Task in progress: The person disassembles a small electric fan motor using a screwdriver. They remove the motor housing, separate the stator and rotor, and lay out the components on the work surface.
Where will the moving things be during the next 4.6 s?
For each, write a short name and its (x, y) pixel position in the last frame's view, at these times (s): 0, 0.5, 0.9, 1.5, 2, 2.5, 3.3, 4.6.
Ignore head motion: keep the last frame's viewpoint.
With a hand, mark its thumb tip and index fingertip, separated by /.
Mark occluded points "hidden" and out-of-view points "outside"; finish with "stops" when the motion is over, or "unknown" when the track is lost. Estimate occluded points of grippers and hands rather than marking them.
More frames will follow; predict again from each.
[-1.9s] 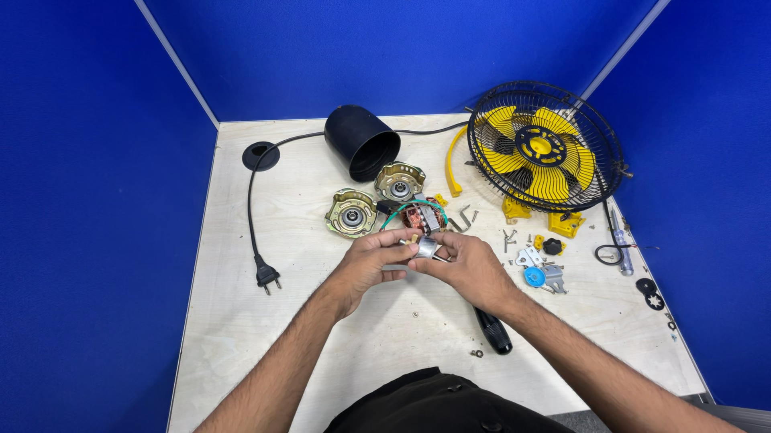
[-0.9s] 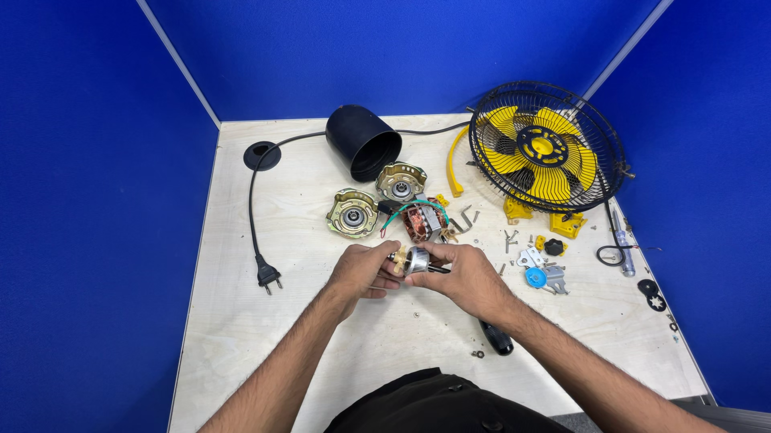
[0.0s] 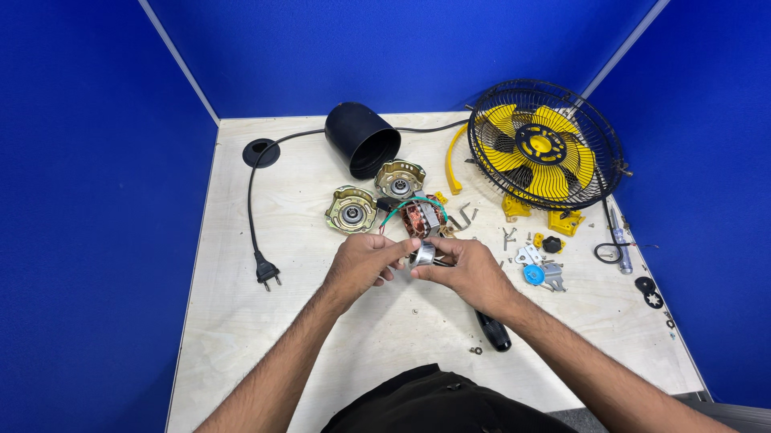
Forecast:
small beige plastic impeller: (411, 240) (410, 238) (401, 252) (408, 238) (400, 248) (401, 243) (403, 230) hidden
left hand: (414, 246)/(399, 267) (410, 249)/(408, 235) (404, 239)/(390, 265) (411, 254)/(408, 230) (394, 226)/(389, 252) (401, 254)/(402, 241) (406, 239)/(407, 232) (415, 235)/(397, 265)
right hand: (415, 274)/(421, 245) (417, 262)/(418, 265) (413, 276)/(422, 243) (417, 264)/(416, 258) (413, 271)/(422, 244) (416, 257)/(420, 277) (420, 234)/(422, 258) (409, 271)/(426, 242)

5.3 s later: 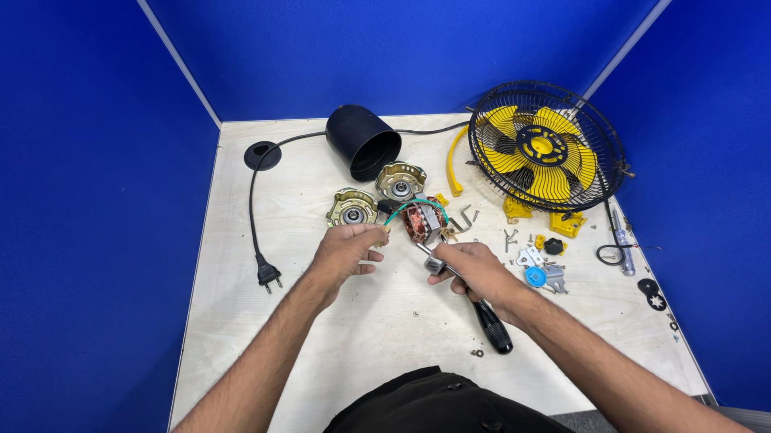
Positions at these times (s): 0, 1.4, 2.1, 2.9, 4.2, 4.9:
silver rotor with shaft: (435, 261) (424, 266) (474, 224) (473, 204) stops
small beige plastic impeller: (381, 239) hidden hidden hidden hidden (408, 223)
copper-wound stator with wires and capacitor: (424, 220) (424, 220) (425, 219) (423, 217) (420, 226) (442, 232)
left hand: (385, 235)/(388, 242) (424, 259)/(423, 259) (419, 229)/(401, 200) (426, 237)/(402, 195) (424, 237)/(415, 261) (438, 245)/(433, 262)
right hand: (437, 253)/(434, 271) (434, 254)/(426, 273) (485, 254)/(475, 255) (483, 231)/(483, 226) (433, 263)/(434, 238) (456, 240)/(445, 247)

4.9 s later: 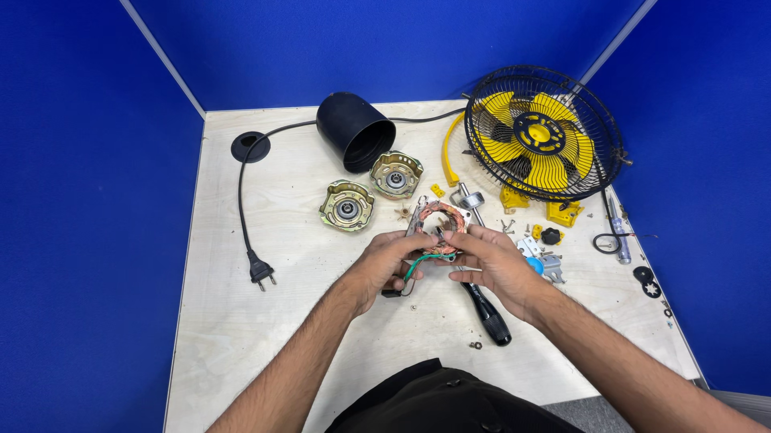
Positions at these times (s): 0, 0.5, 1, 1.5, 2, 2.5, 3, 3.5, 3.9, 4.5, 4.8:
copper-wound stator with wires and capacitor: (438, 225) (452, 222) (444, 234) (441, 236) (393, 225) (289, 209) (279, 210) (273, 207) (283, 196) stops
brass-colored motor end cover: (395, 174) (395, 174) (395, 174) (395, 174) (395, 174) (395, 174) (395, 174) (393, 179) (407, 170) (419, 158) (419, 158)
black plastic motor housing: (355, 131) (355, 131) (355, 131) (355, 131) (355, 131) (355, 131) (355, 131) (355, 131) (355, 131) (357, 111) (356, 117)
left hand: (434, 238)/(429, 255) (435, 254)/(425, 258) (430, 233)/(418, 267) (434, 241)/(422, 283) (385, 233)/(380, 271) (289, 220)/(301, 242) (275, 213)/(281, 226) (275, 221)/(247, 226) (356, 225)/(353, 211) (387, 194)/(367, 160) (387, 191)/(372, 158)
right hand: (453, 232)/(441, 240) (467, 225)/(455, 236) (459, 233)/(447, 250) (457, 240)/(447, 255) (435, 232)/(422, 245) (423, 251)/(413, 250) (360, 231)/(365, 216) (403, 227)/(400, 205) (420, 218)/(430, 188) (424, 218)/(425, 195) (409, 225)/(410, 190)

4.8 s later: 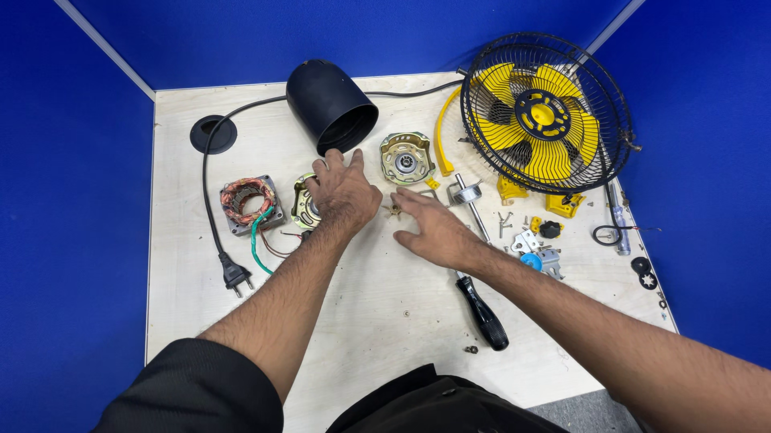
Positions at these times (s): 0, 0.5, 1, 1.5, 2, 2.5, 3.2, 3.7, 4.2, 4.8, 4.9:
silver rotor with shaft: (467, 194) (467, 194) (470, 193) (477, 194) (486, 208) stops
small beige plastic impeller: (393, 210) hidden hidden hidden (379, 230) (374, 232) stops
black-handled screwdriver: (478, 308) (478, 308) (478, 308) (478, 308) (478, 308) (467, 282) (474, 276) (489, 290) stops
blue plastic gear: (530, 262) (530, 262) (530, 262) (530, 262) (530, 262) (530, 262) (530, 262) (519, 259) (507, 255) stops
silver metal bracket: (524, 242) (524, 242) (524, 242) (524, 242) (524, 242) (524, 242) (524, 242) (525, 250) (507, 236) (513, 256) (513, 256)
gray metal plate: (549, 260) (549, 260) (549, 260) (549, 260) (549, 260) (549, 260) (549, 260) (537, 250) (523, 238) (524, 244) (524, 244)
left hand: (370, 195)/(351, 155) (394, 230)/(382, 189) (375, 261)/(386, 223) (388, 261)/(387, 220) (418, 284)/(419, 251) (408, 273)/(409, 247) (423, 276)/(417, 267) (387, 234)/(380, 221) (390, 284)/(393, 284) stops
right hand: (397, 236)/(397, 193) (416, 242)/(421, 199) (474, 238)/(475, 210) (471, 251)/(482, 214) (470, 268)/(470, 232) (459, 300)/(462, 280) (461, 285)/(462, 261) (509, 259)/(519, 234) (529, 243)/(537, 224) (559, 170)/(535, 182) (563, 167)/(540, 177)

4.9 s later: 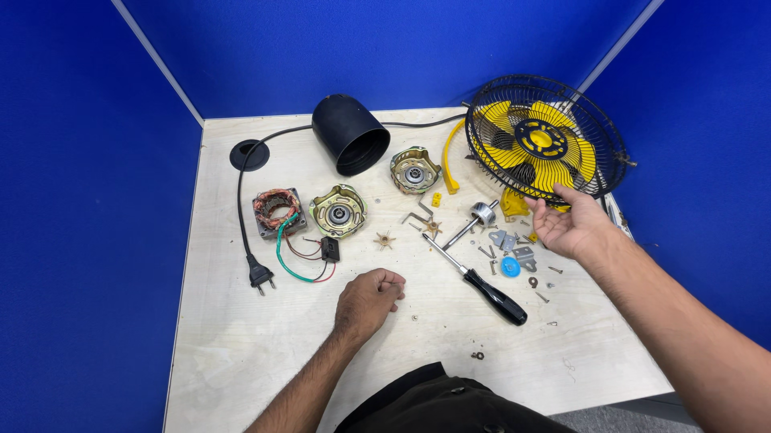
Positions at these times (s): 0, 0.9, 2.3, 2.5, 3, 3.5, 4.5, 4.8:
gray metal plate: (524, 257) (524, 257) (516, 250) (509, 249) hidden hidden (516, 251) (516, 251)
left hand: (400, 288)/(401, 288) (400, 287)/(401, 289) (467, 309)/(467, 263) (456, 307)/(457, 264) (455, 309)/(453, 263) (455, 310)/(454, 263) (442, 304)/(443, 262) (444, 307)/(444, 262)
right hand: (558, 186)/(537, 195) (549, 183)/(535, 194) (535, 263)/(533, 246) (498, 257)/(502, 237) (488, 248)/(501, 245) (493, 252)/(495, 243) (543, 266)/(542, 256) (558, 321)/(558, 310)

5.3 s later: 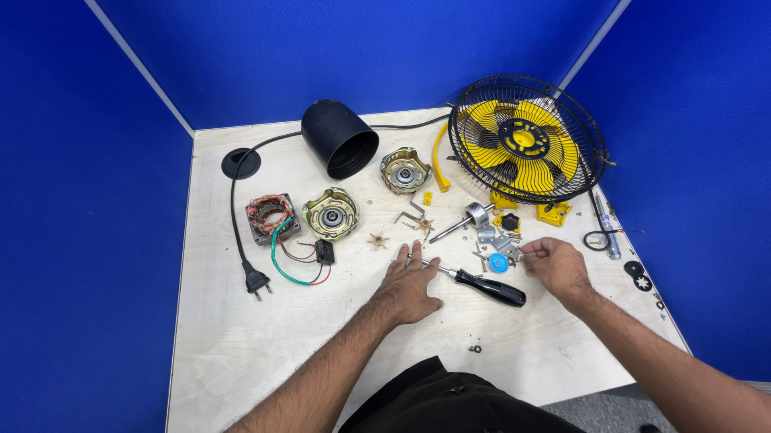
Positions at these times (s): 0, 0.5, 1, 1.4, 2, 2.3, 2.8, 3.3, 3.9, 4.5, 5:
small dark washers: (476, 349) (476, 349) (476, 349) (472, 335) (475, 245) (466, 238) (449, 244) (452, 236) (459, 229) (459, 239) hidden
left hand: (438, 305)/(435, 260) (439, 305)/(436, 259) (441, 307)/(435, 259) (441, 306)/(435, 260) (475, 256)/(472, 241) (465, 247)/(468, 237) (445, 249)/(450, 247) (451, 241)/(451, 240) (457, 236)/(451, 228) (457, 245)/(455, 239) (462, 258)/(463, 248)
right hand: (523, 255)/(522, 252) (514, 256)/(524, 248) (489, 316)/(487, 310) (473, 341)/(471, 334) (485, 242)/(477, 242) (486, 243)/(482, 242) (528, 247)/(527, 250) (505, 233)/(499, 238) (467, 230)/(462, 238) (467, 239)/(463, 249) (471, 246)/(459, 253)

